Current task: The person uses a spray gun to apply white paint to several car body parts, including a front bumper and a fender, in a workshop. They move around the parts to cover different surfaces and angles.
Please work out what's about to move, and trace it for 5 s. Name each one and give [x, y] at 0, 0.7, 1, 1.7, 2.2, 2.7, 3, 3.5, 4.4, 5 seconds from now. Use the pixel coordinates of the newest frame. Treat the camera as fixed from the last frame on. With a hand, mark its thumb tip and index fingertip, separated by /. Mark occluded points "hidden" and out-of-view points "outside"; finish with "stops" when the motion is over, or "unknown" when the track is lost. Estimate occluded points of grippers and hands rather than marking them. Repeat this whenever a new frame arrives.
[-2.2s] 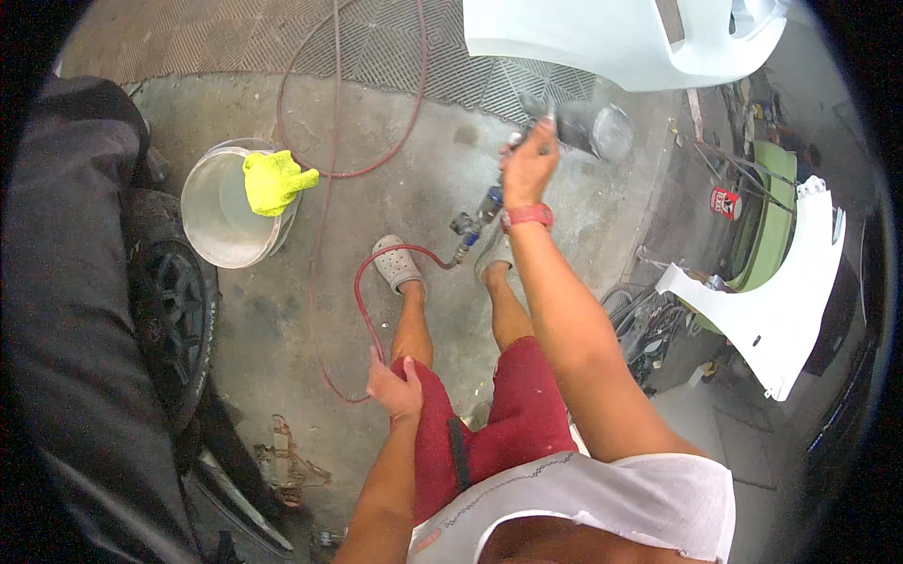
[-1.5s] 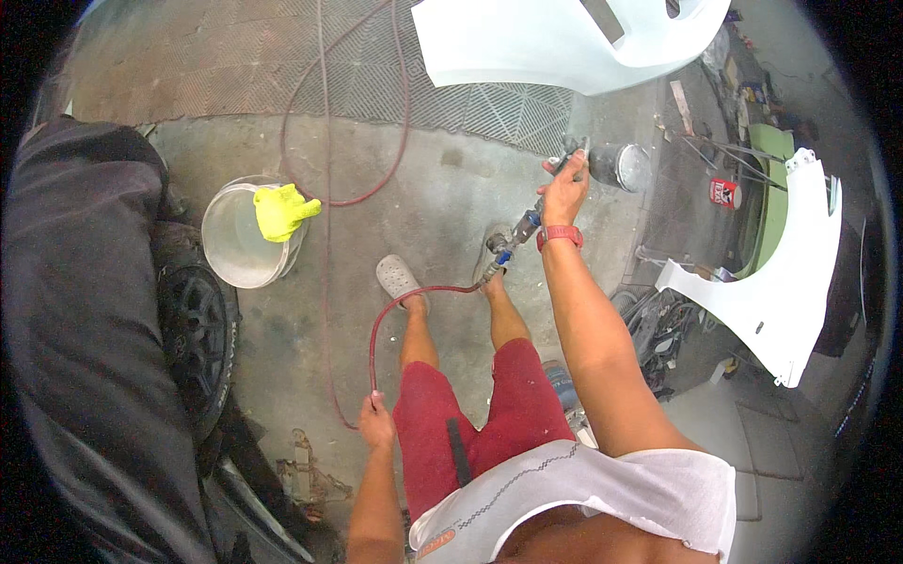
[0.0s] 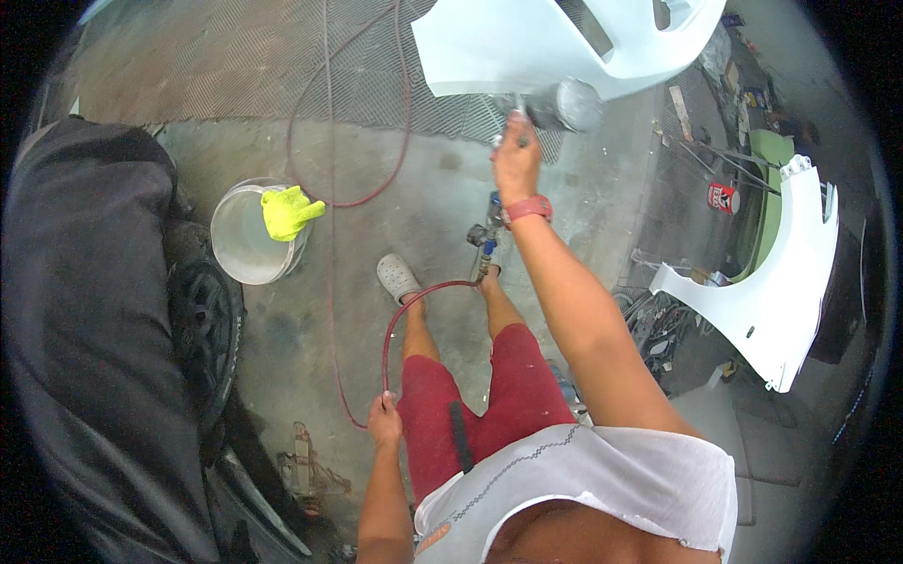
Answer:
spray gun with paint cup: [522, 116] [562, 123] [640, 162] [450, 56] [623, 134] [627, 116] [511, 51] [644, 105] [595, 28] [591, 45]
red air hose: [389, 331] [405, 330] [430, 327] [392, 327] [431, 328] [424, 321] [403, 329] [415, 328] [337, 270] [290, 222]
left hand: [387, 393]/[389, 396] [396, 394]/[397, 397] [404, 391]/[405, 394] [390, 400]/[393, 402] [404, 393]/[404, 394] [401, 391]/[403, 393] [393, 399]/[395, 400] [391, 395]/[397, 396] [302, 350]/[320, 355] [255, 308]/[271, 316]
right hand: [513, 116]/[508, 117] [562, 126]/[547, 136] [643, 157]/[625, 163] [441, 51]/[448, 51] [625, 140]/[604, 145] [632, 118]/[605, 123] [506, 43]/[497, 51] [650, 104]/[621, 104] [599, 27]/[566, 45] [600, 52]/[558, 58]

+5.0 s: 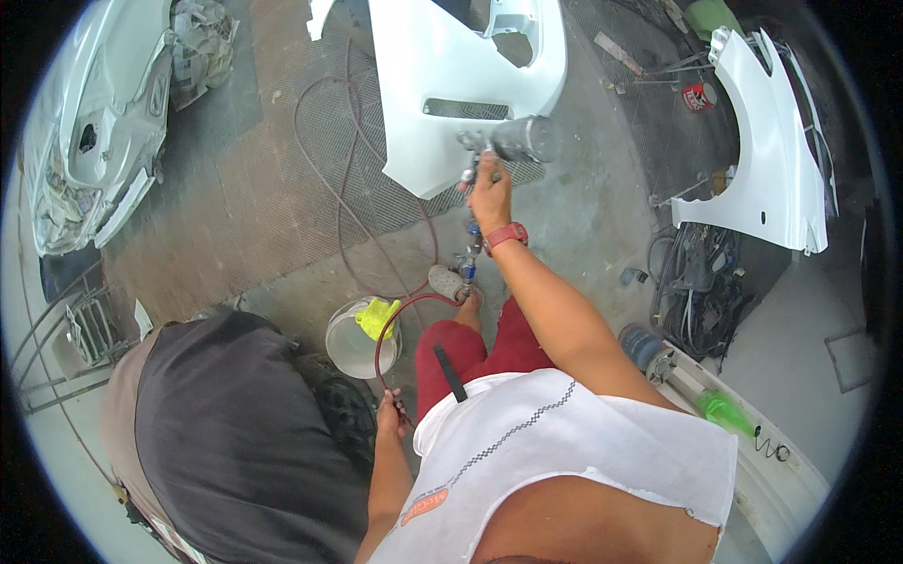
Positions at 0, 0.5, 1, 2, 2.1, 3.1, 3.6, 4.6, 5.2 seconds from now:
spray gun with paint cup: [484, 144] [565, 141] [606, 135] [576, 59] [570, 57] outside [602, 1] [606, 141] [588, 128]
red air hose: [384, 329] [407, 325] [436, 328] [505, 316] [502, 316] [536, 271] [575, 239] [627, 281] [551, 359]
left hand: [387, 389]/[399, 390] [396, 385]/[408, 388] [414, 377]/[423, 380] [505, 387]/[507, 388] [504, 392]/[506, 393] [499, 327]/[500, 340] [531, 272]/[524, 274] [615, 312]/[602, 317] [551, 429]/[545, 437]
right hand: [489, 151]/[473, 163] [561, 131]/[550, 141] [598, 128]/[591, 138] [574, 60]/[570, 51] [567, 57]/[564, 50] outside/[517, 1] [595, 8]/[598, 7] [612, 154]/[597, 140] [589, 120]/[580, 136]

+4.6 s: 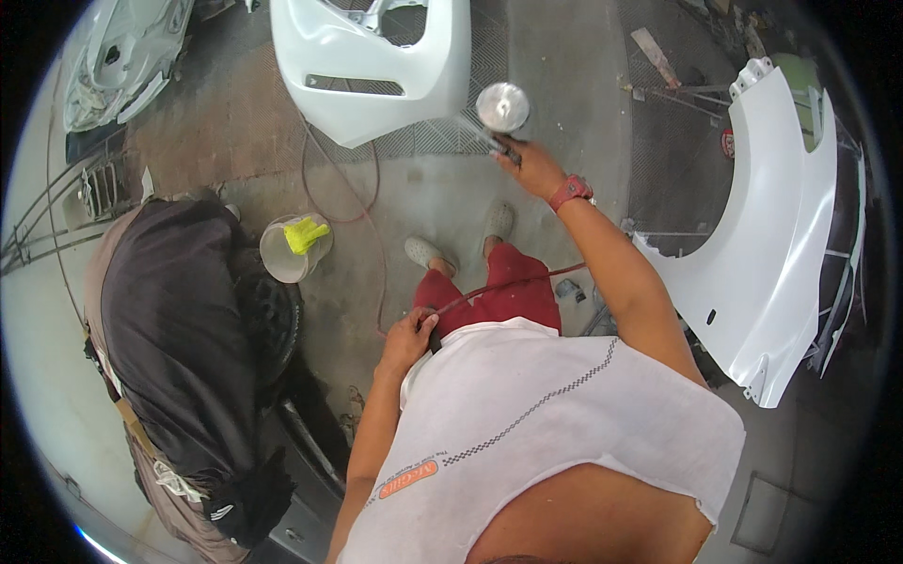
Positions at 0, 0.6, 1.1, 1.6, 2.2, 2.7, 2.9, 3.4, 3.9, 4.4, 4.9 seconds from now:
spray gun with paint cup: [498, 140] [520, 120] [461, 153] [562, 145] [368, 104] [451, 87] [380, 86] [322, 63] [257, 55] [305, 8] outside
red air hose: [473, 295] [390, 328] [354, 329] [215, 357] [191, 251] [225, 230] [220, 216] [191, 187] [183, 174] [186, 174] [185, 158]
left hand: [434, 318]/[429, 315] [345, 384]/[347, 389] [328, 353]/[322, 350] [201, 377]/[186, 361] [168, 269]/[165, 265] [201, 240]/[198, 234] [199, 223]/[196, 217] [174, 184]/[174, 178] [166, 172]/[166, 168] [166, 174]/[167, 171] [165, 156]/[166, 154]
right hand: [493, 156]/[492, 135] [520, 111]/[510, 125] [454, 162]/[457, 149] [577, 145]/[550, 137] [364, 98]/[366, 113] [438, 75]/[451, 89] [363, 82]/[385, 92] [306, 57]/[330, 80] [238, 51]/[271, 66] outside/[322, 19] outside/[277, 7]

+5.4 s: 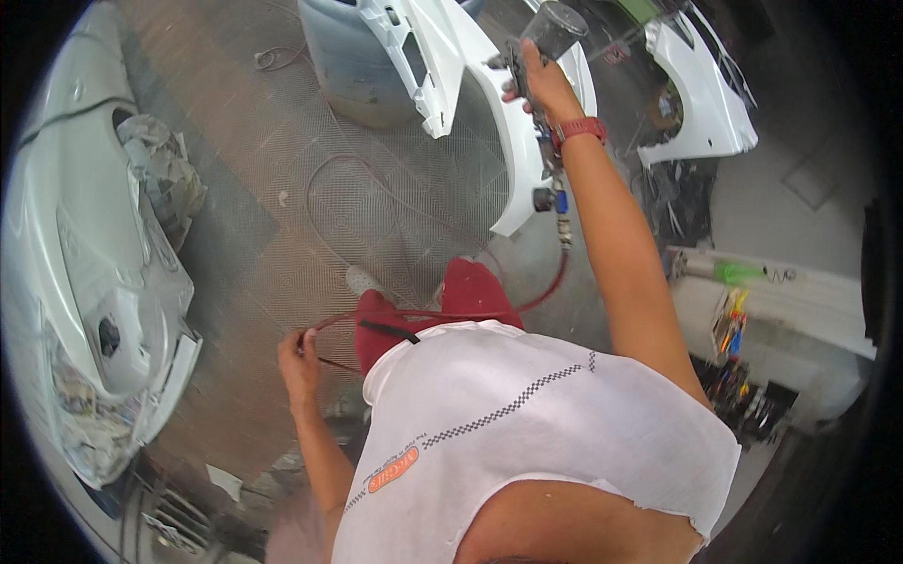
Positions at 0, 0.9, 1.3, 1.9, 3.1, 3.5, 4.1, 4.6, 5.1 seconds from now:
spray gun with paint cup: [519, 59] [474, 100] [486, 216] [468, 254] [492, 257] [465, 268] [498, 141] [484, 162] [412, 56]
red air hose: [367, 313] [248, 226] [239, 178] [247, 168] [314, 219] [275, 241] [242, 205] [237, 215] [234, 151]
left hand: [309, 332]/[304, 333] [197, 279]/[203, 295] [169, 207]/[174, 223] [174, 187]/[176, 205] [279, 218]/[263, 230] [241, 217]/[229, 229] [189, 213]/[190, 229] [186, 230]/[190, 244] [178, 186]/[188, 199]
right hand: [527, 43]/[514, 73] [477, 105]/[455, 108] [488, 215]/[474, 210] [477, 254]/[467, 251] [496, 262]/[483, 253] [466, 271]/[460, 261] [504, 137]/[483, 141] [500, 159]/[466, 158] [407, 47]/[394, 61]

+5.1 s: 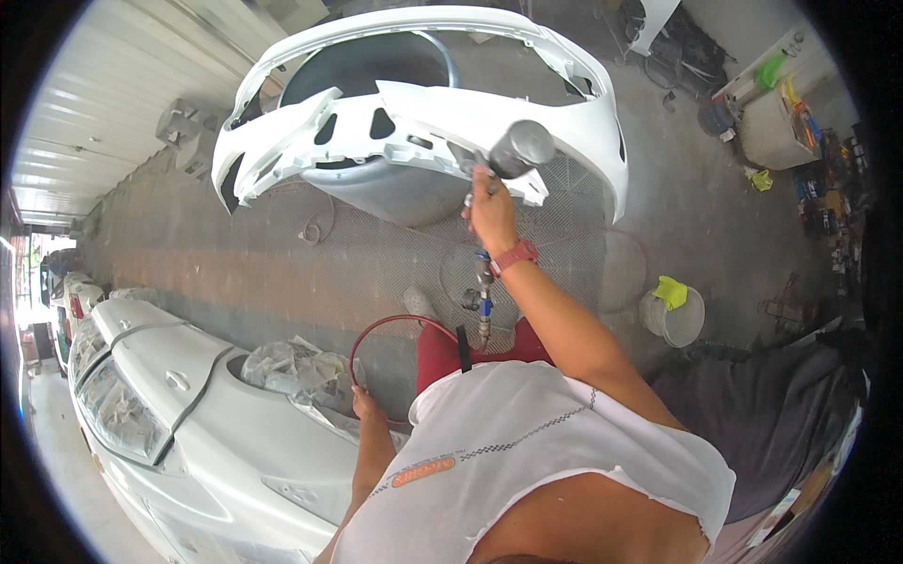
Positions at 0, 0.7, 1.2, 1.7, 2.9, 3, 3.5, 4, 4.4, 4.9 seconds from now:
spray gun with paint cup: [483, 169] [579, 120] [616, 81] [616, 75] [562, 68] [553, 58] [388, 76] [232, 159] [252, 110] [207, 140]
red air hose: [372, 326] [399, 296] [489, 272] [473, 218] [394, 260] [366, 268] [261, 280] [250, 275] [246, 270] [219, 272]
left hand: [352, 385]/[367, 387] [345, 322]/[357, 331] [347, 282]/[347, 286] [396, 229]/[394, 236] [354, 259]/[361, 264] [325, 266]/[333, 272] [220, 291]/[222, 297] [212, 293]/[217, 302] [219, 282]/[225, 290] [190, 278]/[196, 286]
right hand: [478, 168]/[468, 182] [570, 103]/[567, 135] [602, 74]/[610, 90] [604, 69]/[610, 82] [557, 50]/[571, 85] [548, 40]/[557, 77] [368, 57]/[394, 87] [216, 162]/[244, 169] [237, 105]/[264, 120] [195, 139]/[217, 150]

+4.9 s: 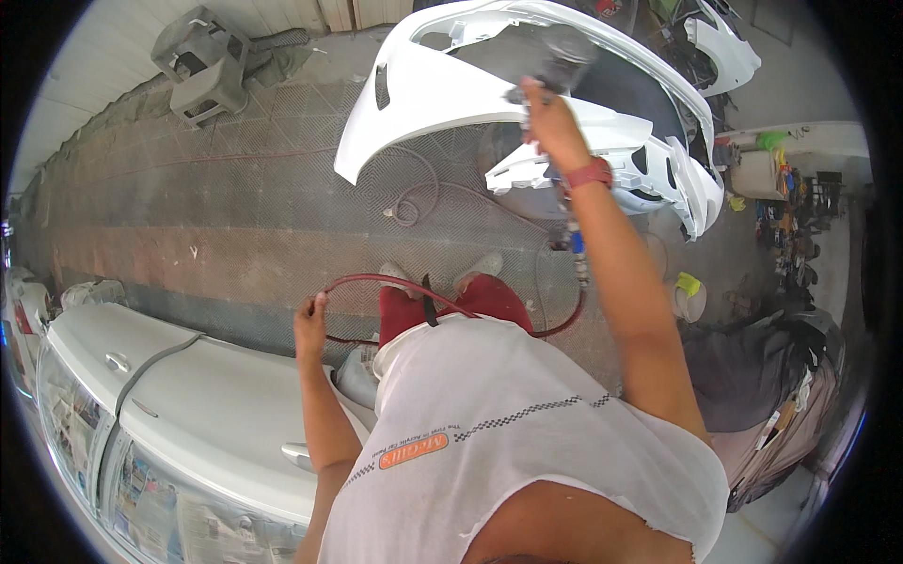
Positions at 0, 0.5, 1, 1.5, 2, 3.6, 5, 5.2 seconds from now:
spray gun with paint cup: [533, 92] [414, 120] [558, 166] [369, 217] [472, 149] [593, 234] [461, 55] [494, 128]
red air hose: [388, 278] [334, 269] [387, 274] [382, 325] [380, 296] [265, 240] [222, 93] [242, 91]
left hand: [322, 292]/[324, 301] [271, 288]/[270, 292] [338, 283]/[330, 288] [341, 338]/[333, 339] [322, 301]/[312, 303] [186, 276]/[195, 284] [170, 61]/[165, 70] [208, 57]/[203, 64]
right hand: [526, 80]/[521, 108] [398, 117]/[414, 146] [544, 167]/[551, 170] [362, 228]/[374, 217] [461, 156]/[471, 154] [616, 223]/[588, 207] [468, 43]/[441, 64] [508, 114]/[476, 132]

